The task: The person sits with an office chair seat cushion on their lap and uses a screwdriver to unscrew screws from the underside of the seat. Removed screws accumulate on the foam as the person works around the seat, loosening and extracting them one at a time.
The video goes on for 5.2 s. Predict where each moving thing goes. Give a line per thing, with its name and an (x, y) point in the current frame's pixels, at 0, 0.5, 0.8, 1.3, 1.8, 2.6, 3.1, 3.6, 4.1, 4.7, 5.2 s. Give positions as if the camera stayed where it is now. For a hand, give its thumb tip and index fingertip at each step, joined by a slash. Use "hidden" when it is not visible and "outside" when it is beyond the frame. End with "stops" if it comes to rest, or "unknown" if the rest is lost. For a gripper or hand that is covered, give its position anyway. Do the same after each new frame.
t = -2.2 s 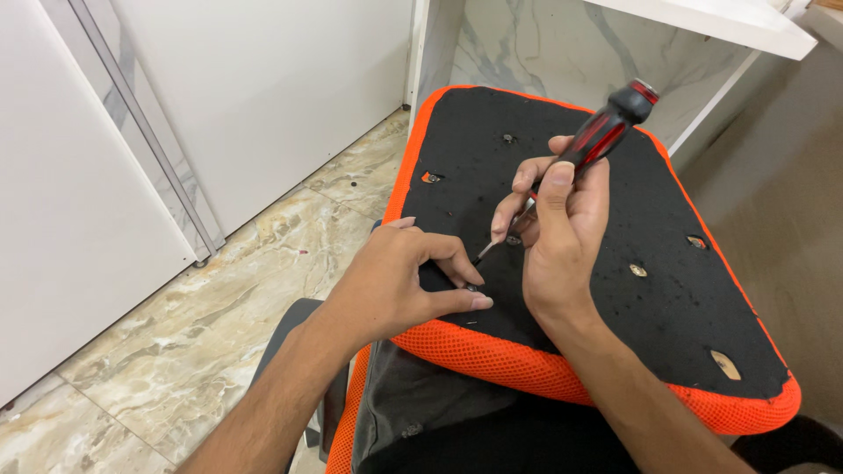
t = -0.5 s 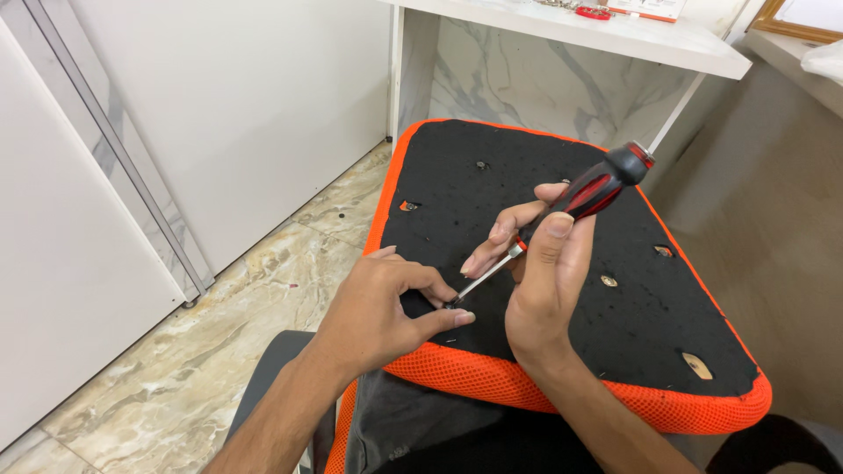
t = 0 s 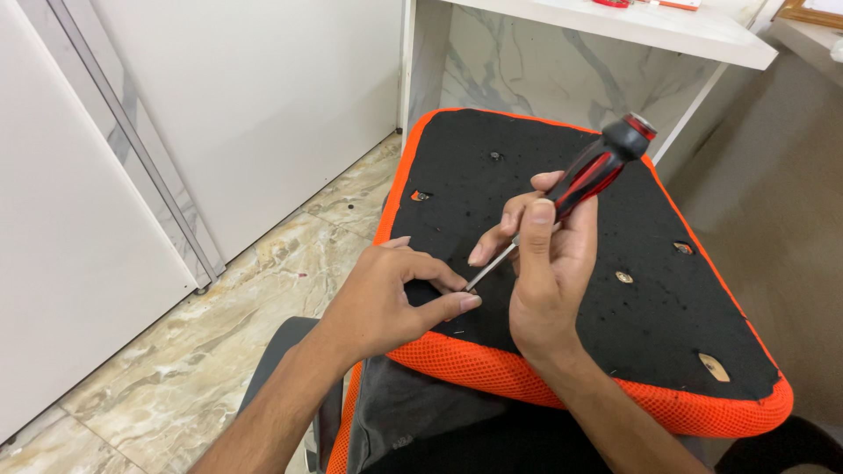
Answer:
red and black screwdriver: (564, 198) (569, 199) (553, 190) (564, 197) (551, 193) (543, 193) (538, 194) (543, 193) (537, 190) (520, 189) (527, 191)
left hand: (471, 306)/(461, 300) (478, 311)/(467, 304) (478, 313)/(462, 302) (482, 313)/(464, 296) (480, 321)/(461, 299) (467, 320)/(445, 306) (474, 312)/(444, 308) (468, 315)/(454, 304) (470, 326)/(460, 309) stops
right hand: (546, 203)/(531, 179) (564, 200)/(544, 182) (566, 206)/(533, 174) (595, 204)/(545, 183) (562, 210)/(526, 179) (549, 208)/(502, 186) (543, 208)/(489, 192) (550, 213)/(485, 188) (538, 217)/(488, 194) (521, 217)/(480, 198) (522, 216)/(482, 199)

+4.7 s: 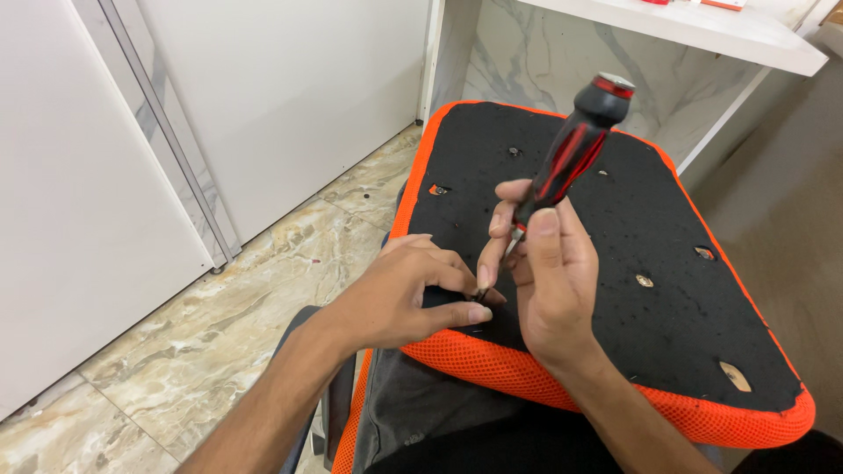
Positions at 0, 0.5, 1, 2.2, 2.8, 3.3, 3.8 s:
red and black screwdriver: (551, 187) (558, 189) (550, 186) (571, 196) (568, 193) (577, 196) (589, 221)
right hand: (551, 216)/(508, 194) (552, 214)/(509, 195) (544, 211)/(509, 193) (533, 221)/(510, 203) (564, 216)/(507, 191) (554, 215)/(515, 197) (516, 223)/(514, 209)

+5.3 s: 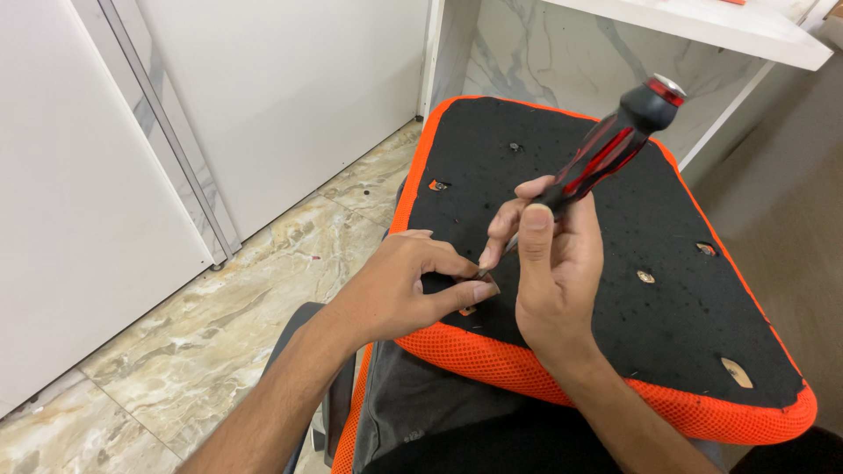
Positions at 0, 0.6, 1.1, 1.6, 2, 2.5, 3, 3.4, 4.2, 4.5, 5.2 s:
red and black screwdriver: (574, 180) (592, 197) (582, 182) (581, 196) (582, 195) (573, 187) (558, 200) (536, 202) (533, 205) (571, 198) (592, 205)
small black screw: (478, 276) (481, 280) (475, 279) (462, 285) (460, 281) (457, 276) (448, 286) (442, 289) (452, 282) (456, 279) (468, 281)
left hand: (490, 297)/(474, 299) (490, 301)/(477, 297) (493, 299)/(476, 297) (496, 308)/(471, 297) (488, 295)/(467, 298) (487, 290)/(469, 297) (489, 297)/(463, 300) (487, 296)/(467, 293) (475, 290)/(468, 268) (474, 311)/(462, 284) (476, 311)/(469, 284)
right hand: (540, 212)/(519, 196) (544, 207)/(521, 205) (548, 204)/(521, 200) (556, 199)/(526, 201) (588, 199)/(532, 194) (559, 192)/(524, 181) (540, 199)/(506, 194) (531, 204)/(486, 197) (497, 224)/(496, 175) (538, 207)/(536, 170) (563, 212)/(559, 174)

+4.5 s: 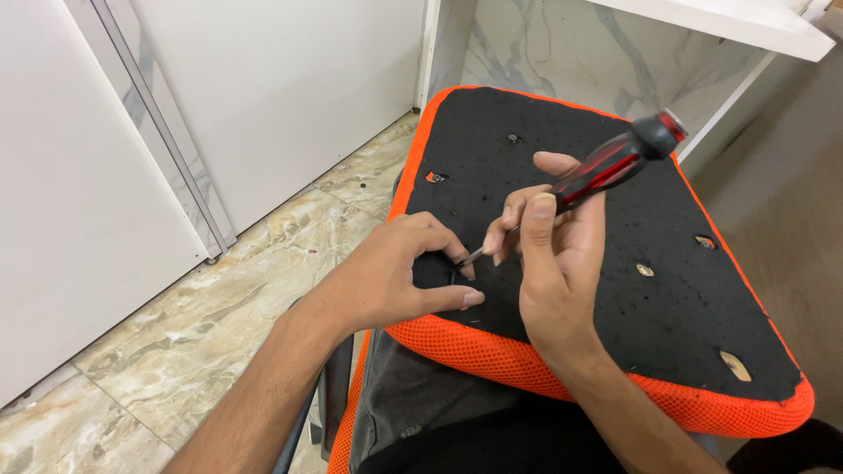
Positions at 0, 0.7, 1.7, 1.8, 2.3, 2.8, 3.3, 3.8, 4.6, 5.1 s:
red and black screwdriver: (572, 190) (593, 197) (622, 206) (616, 206) (610, 203) (623, 210) (616, 207) (617, 207) (586, 190) (613, 200)
small black screw: (454, 273) (467, 275) hidden hidden hidden (472, 285) stops
left hand: (473, 304)/(461, 277) (475, 304)/(468, 277) (467, 283)/(466, 275) (475, 290)/(475, 282) (489, 298)/(483, 287) (480, 306)/(476, 286) stops
right hand: (539, 199)/(536, 161) (564, 203)/(560, 165) (608, 201)/(609, 171) (600, 201)/(602, 167) (588, 200)/(585, 170) (600, 203)/(594, 175) (590, 203)/(584, 179) (595, 200)/(589, 180) (587, 188)/(554, 174) (596, 195)/(575, 177)

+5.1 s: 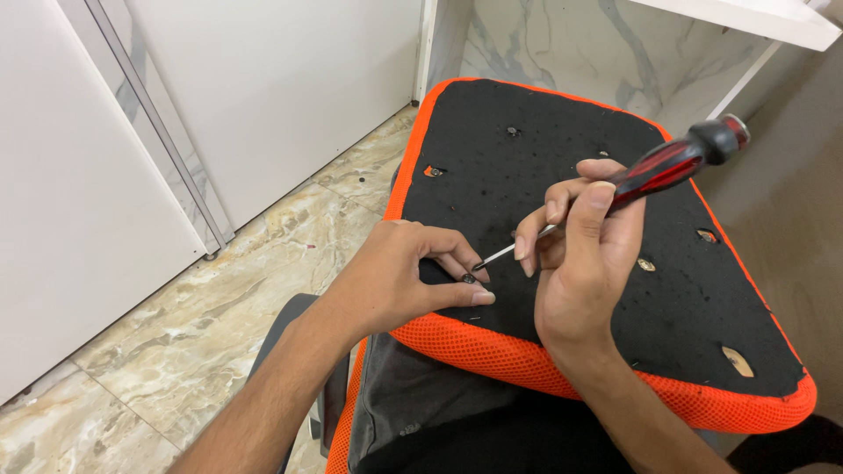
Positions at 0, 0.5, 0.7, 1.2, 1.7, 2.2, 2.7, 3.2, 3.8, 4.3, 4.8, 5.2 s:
red and black screwdriver: (615, 192) (602, 190) (582, 184) (604, 196) (580, 195) (594, 183) (608, 193) (614, 193) (614, 194) (608, 194) (588, 192) (612, 196)
left hand: (484, 302)/(474, 282) (483, 300)/(477, 280) (488, 298)/(479, 282) (484, 299)/(491, 279) (481, 295)/(490, 281) (478, 297)/(492, 278) (488, 303)/(496, 281) (491, 303)/(495, 281) (487, 300)/(496, 284) (484, 301)/(496, 285) (488, 306)/(491, 285) (476, 301)/(493, 278)
right hand: (598, 187)/(576, 169) (608, 195)/(570, 162) (579, 196)/(556, 153) (580, 197)/(568, 170) (566, 180)/(550, 176) (586, 186)/(558, 165) (594, 202)/(568, 170) (599, 200)/(575, 174) (594, 201)/(570, 179) (589, 196)/(567, 175) (569, 194)/(547, 178) (595, 193)/(571, 175)

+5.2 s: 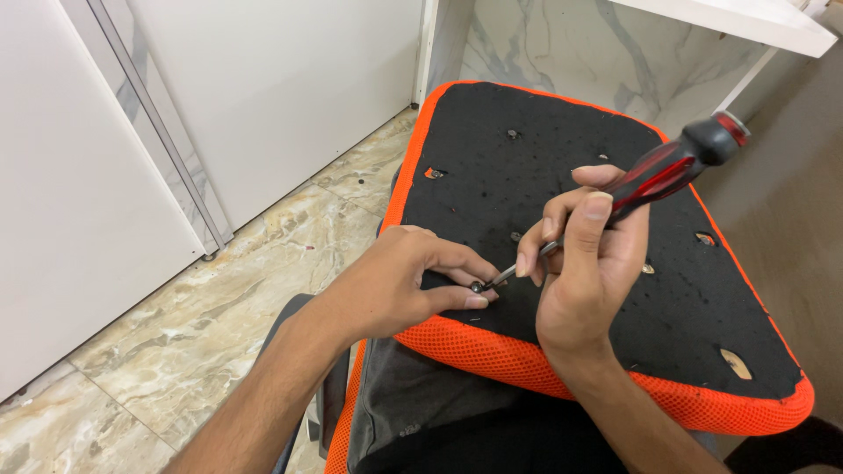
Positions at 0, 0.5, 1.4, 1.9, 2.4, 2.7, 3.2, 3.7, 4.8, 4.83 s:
red and black screwdriver: (615, 199) (617, 199) (618, 198) (600, 197) (575, 192) (576, 194) (576, 193) (583, 202) (532, 194) (531, 194)
left hand: (479, 302)/(496, 280) (485, 304)/(493, 288) (485, 309)/(490, 288) (488, 310)/(490, 292) (493, 310)/(483, 291) (491, 312)/(482, 290) (491, 314)/(484, 289) (491, 314)/(488, 292) (490, 307)/(472, 298) (490, 306)/(472, 297)
right hand: (598, 196)/(574, 179) (595, 203)/(575, 179) (594, 200)/(575, 180) (578, 196)/(557, 183) (570, 185)/(531, 184) (572, 191)/(543, 172) (575, 197)/(539, 169) (553, 195)/(541, 188) (491, 216)/(489, 196) (492, 216)/(489, 198)

